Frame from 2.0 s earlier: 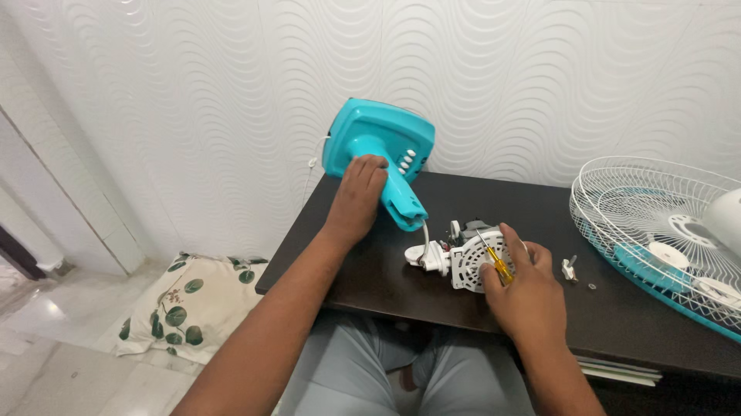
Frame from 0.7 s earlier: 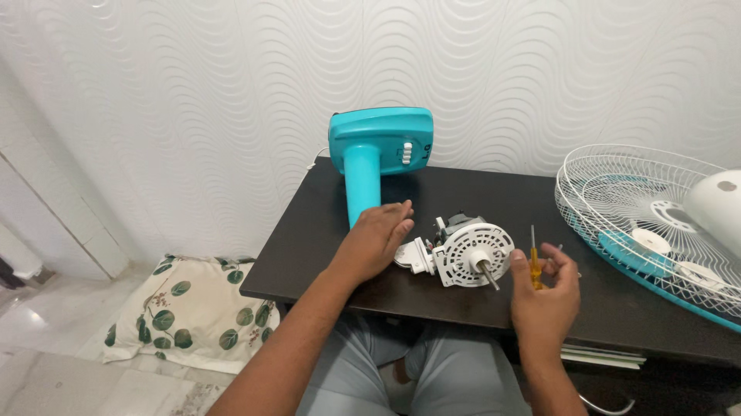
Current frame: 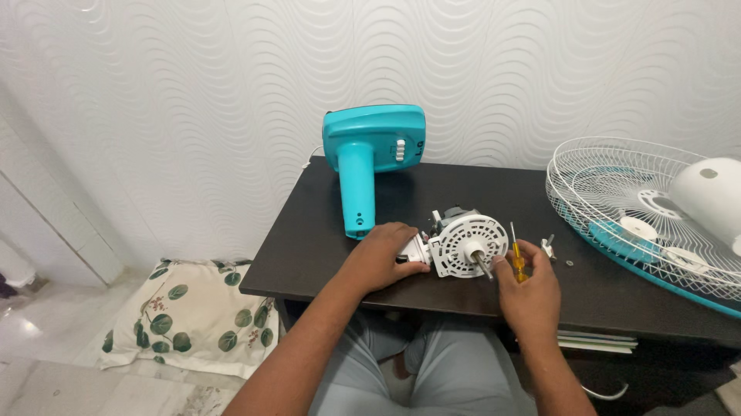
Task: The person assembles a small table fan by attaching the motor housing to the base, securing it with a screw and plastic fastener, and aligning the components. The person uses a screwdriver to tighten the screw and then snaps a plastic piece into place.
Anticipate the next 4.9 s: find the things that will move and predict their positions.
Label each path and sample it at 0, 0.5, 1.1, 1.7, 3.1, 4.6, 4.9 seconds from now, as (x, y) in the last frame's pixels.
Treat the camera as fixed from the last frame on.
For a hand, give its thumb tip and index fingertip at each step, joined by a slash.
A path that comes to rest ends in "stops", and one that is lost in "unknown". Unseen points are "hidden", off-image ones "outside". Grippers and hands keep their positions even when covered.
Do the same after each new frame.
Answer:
left hand: (426, 271)/(417, 232) (423, 264)/(425, 228) (419, 257)/(423, 229) (417, 259)/(427, 224) (413, 237)/(420, 217) (422, 260)/(429, 216) (429, 270)/(431, 215)
right hand: (497, 257)/(517, 245) (489, 265)/(503, 259) (486, 267)/(497, 262) (489, 253)/(496, 266) (484, 272)/(486, 268) (506, 267)/(510, 257) (521, 261)/(509, 258)

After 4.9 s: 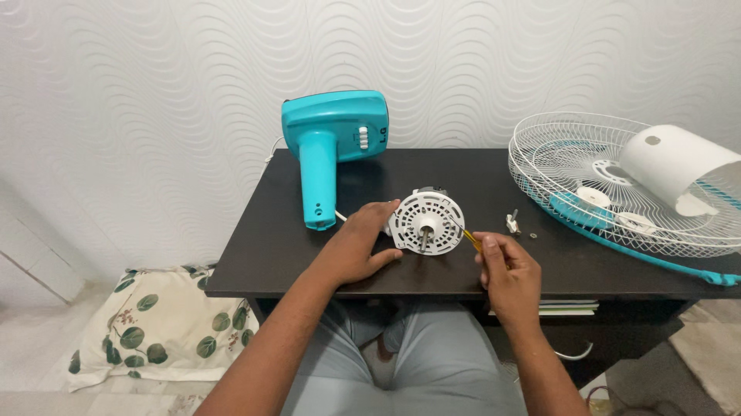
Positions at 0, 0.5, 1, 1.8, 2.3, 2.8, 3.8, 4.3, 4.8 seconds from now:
yellow screwdriver: (472, 239) (475, 244) (468, 248) (481, 258) (479, 253) (483, 252) (509, 248) stops
white plastic motor cover: (675, 166) (675, 166) (675, 166) (675, 166) (675, 166) (675, 166) (675, 166) (690, 162) (682, 162)
left hand: (400, 256)/(397, 200) (421, 252)/(417, 182) (422, 249)/(407, 185) (429, 250)/(421, 194) (428, 248)/(422, 196) (432, 251)/(423, 200) (413, 238)/(403, 185) (401, 241)/(398, 181) (396, 242)/(399, 185)
right hand: (487, 240)/(476, 237) (478, 254)/(476, 240) (489, 251)/(473, 240) (475, 258)/(481, 241) (473, 255)/(477, 240) (482, 245)/(478, 244) (648, 224)/(633, 225) (710, 169)/(715, 174) (697, 175)/(712, 135)

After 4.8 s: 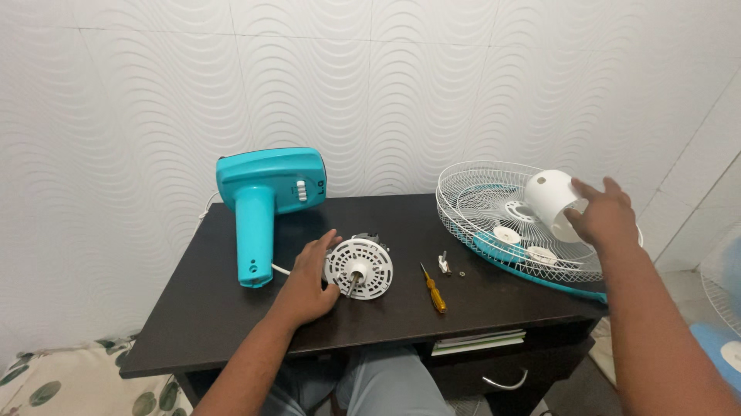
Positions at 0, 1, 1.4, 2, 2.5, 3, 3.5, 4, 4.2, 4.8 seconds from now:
fan motor with white vented plate: (359, 267) (348, 266) (348, 266) (353, 268) (335, 262) (320, 265) (319, 264) (311, 276) (307, 276) (279, 280)
white plastic motor cover: (556, 203) (428, 282) (452, 311) (435, 292) (413, 268) (402, 273) (349, 271) (335, 278) (328, 278) (319, 269)
left hand: (330, 287)/(331, 231) (382, 287)/(380, 257) (391, 307)/(407, 273) (365, 285)/(313, 245) (304, 243)/(313, 245) (274, 243)/(301, 238) (288, 239)/(320, 240) (295, 253)/(323, 245) (295, 255)/(316, 251) (288, 253)/(309, 247)
right hand: (569, 212)/(574, 181) (455, 327)/(484, 277) (461, 356)/(499, 290) (443, 334)/(466, 260) (420, 314)/(442, 238) (405, 320)/(407, 243) (358, 318)/(370, 237) (338, 326)/(340, 244) (329, 328)/(323, 242) (342, 297)/(359, 215)

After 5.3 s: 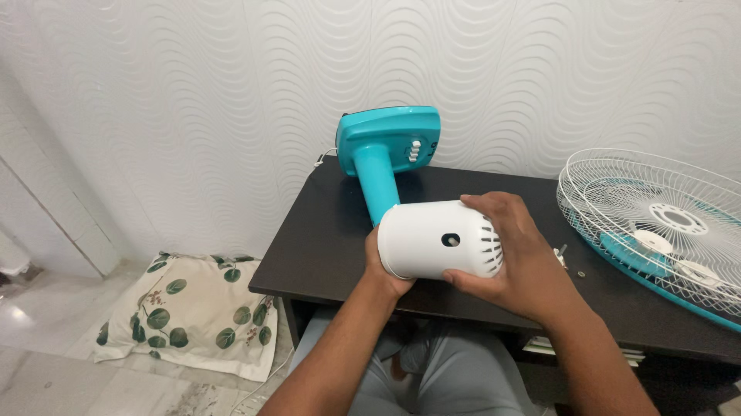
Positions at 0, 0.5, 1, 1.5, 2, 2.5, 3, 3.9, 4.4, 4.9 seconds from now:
fan motor with white vented plate: (381, 245) (384, 245) (386, 247) (386, 243) (454, 210) (458, 227) (454, 226) (497, 226) (516, 246) (524, 254)
white plastic motor cover: (440, 240) (447, 244) (447, 246) (447, 240) (505, 235) (498, 251) (495, 249) (525, 261) (545, 286) (546, 295)
left hand: (393, 217)/(416, 214) (395, 216)/(415, 215) (395, 215)/(418, 211) (389, 202)/(425, 204) (474, 243)/(448, 178) (486, 262)/(453, 190) (484, 248)/(444, 190) (497, 286)/(454, 200) (510, 301)/(476, 203) (515, 307)/(484, 205)
right hand: (447, 280)/(466, 194) (455, 288)/(475, 201) (451, 285)/(476, 201) (448, 275)/(485, 196) (531, 251)/(523, 211) (539, 244)/(510, 229) (532, 246)/(509, 226) (558, 237)/(517, 217) (548, 236)/(519, 221) (555, 239)/(527, 222)

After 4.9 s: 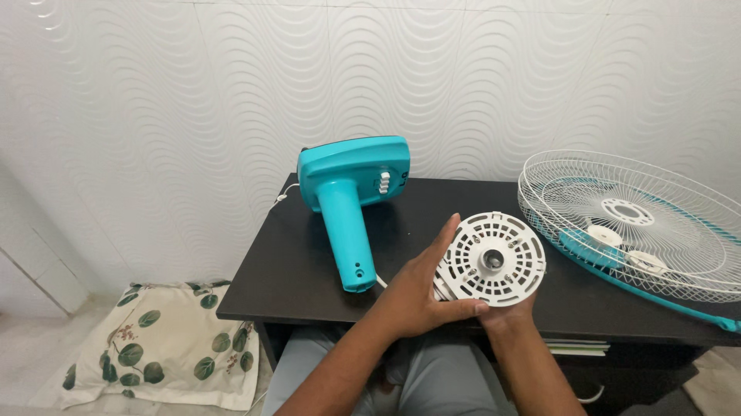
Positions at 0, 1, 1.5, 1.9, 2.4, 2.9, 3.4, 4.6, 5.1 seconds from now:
teal fan base: (347, 190) (347, 190) (347, 190) (347, 190) (347, 190) (347, 190) (347, 190) (344, 185) (318, 179)
fan motor with white vented plate: (492, 259) (457, 260) (455, 259) (452, 254) (430, 236) (426, 273) (430, 280) stops
white plastic motor cover: (516, 297) (494, 250) (493, 250) (485, 251) (472, 245) (468, 260) (461, 248) stops
left hand: (486, 312)/(451, 214) (468, 313)/(426, 208) (468, 311)/(437, 208) (469, 301)/(430, 207) (446, 279)/(415, 193) (434, 324)/(428, 222) (435, 322)/(437, 239) (348, 246)/(304, 212) (336, 234)/(301, 221)
right hand: (524, 242)/(496, 227) (521, 239)/(484, 231) (518, 237)/(481, 229) (518, 236)/(486, 230) (502, 243)/(481, 230) (503, 247)/(490, 235) (482, 249)/(498, 227) (462, 251)/(505, 239) (462, 257)/(497, 233)

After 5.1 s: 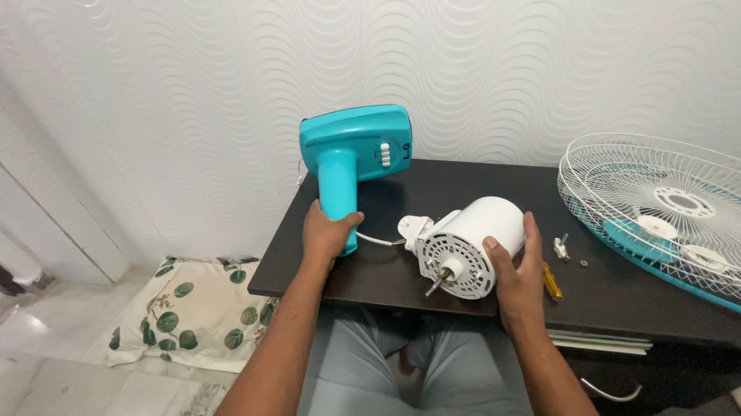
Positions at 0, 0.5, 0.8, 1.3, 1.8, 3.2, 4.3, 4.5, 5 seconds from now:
teal fan base: (347, 158) (354, 148) (358, 151) (358, 151) (360, 154) (421, 272) (414, 273) stops
fan motor with white vented plate: (455, 265) (447, 265) (449, 275) (461, 274) (512, 258) (737, 110) (575, 42) (544, 26) (498, 26)
white plastic motor cover: (486, 232) (479, 234) (476, 239) (478, 235) (495, 221) (688, 41) outside outside outside
left hand: (361, 216)/(327, 203) (373, 196)/(366, 198) (362, 190)/(369, 197) (354, 196)/(371, 191) (367, 186)/(342, 167) (433, 209)/(419, 150) (469, 82)/(472, 52) (453, 72)/(452, 45) (426, 86)/(414, 50)
right hand: (490, 244)/(527, 221) (456, 262)/(519, 217) (462, 274)/(516, 217) (486, 267)/(515, 223) (547, 238)/(521, 226) outside outside outside outside

